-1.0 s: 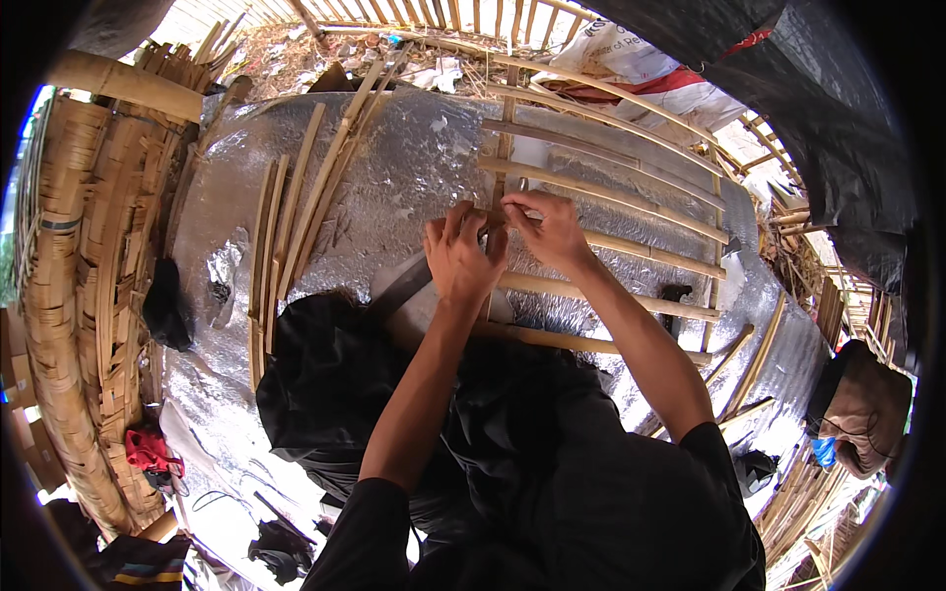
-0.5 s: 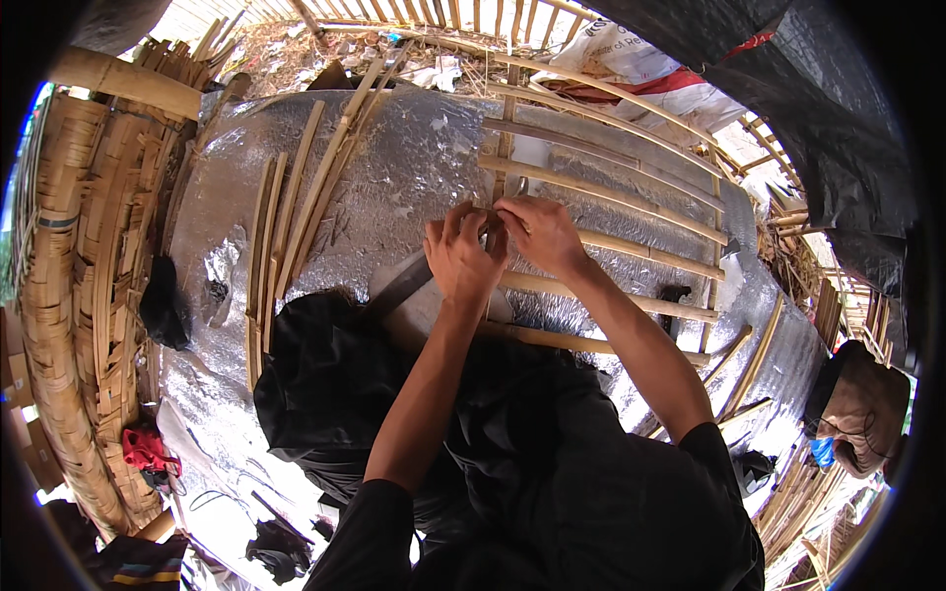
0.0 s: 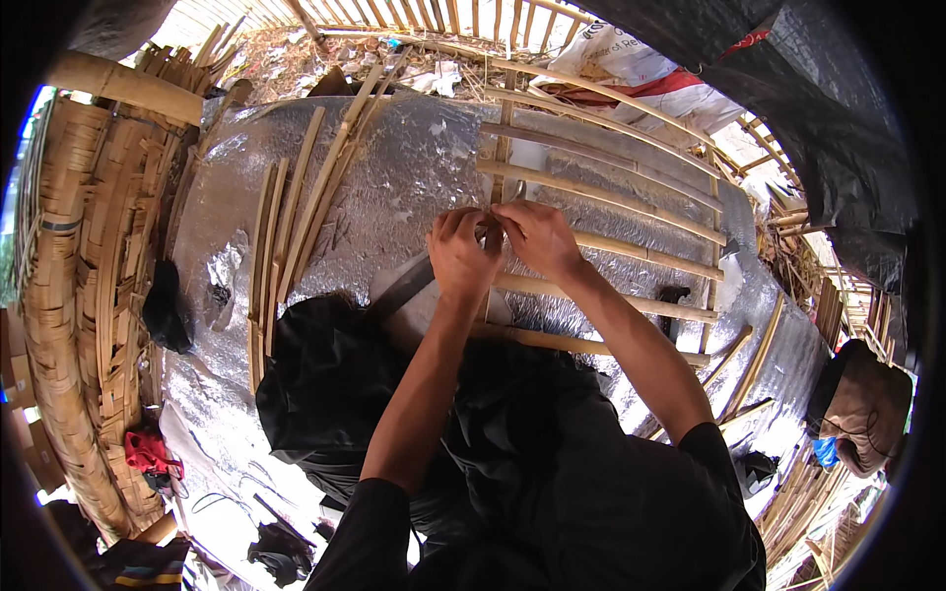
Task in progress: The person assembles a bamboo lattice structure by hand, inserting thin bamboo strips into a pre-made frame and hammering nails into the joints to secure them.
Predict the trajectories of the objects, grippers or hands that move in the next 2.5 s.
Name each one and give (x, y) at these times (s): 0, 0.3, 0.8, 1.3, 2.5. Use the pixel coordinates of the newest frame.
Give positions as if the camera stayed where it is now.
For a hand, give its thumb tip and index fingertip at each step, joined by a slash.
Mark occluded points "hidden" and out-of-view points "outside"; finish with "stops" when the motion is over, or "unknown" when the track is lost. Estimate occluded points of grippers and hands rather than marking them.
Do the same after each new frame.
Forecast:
black claw hammer: (670, 315) (670, 315) (670, 315) (667, 324) (544, 230)
right hand: (503, 220)/(496, 209) (506, 222)/(494, 208) (596, 251)/(597, 231) (653, 354)/(673, 350) (543, 252)/(558, 244)

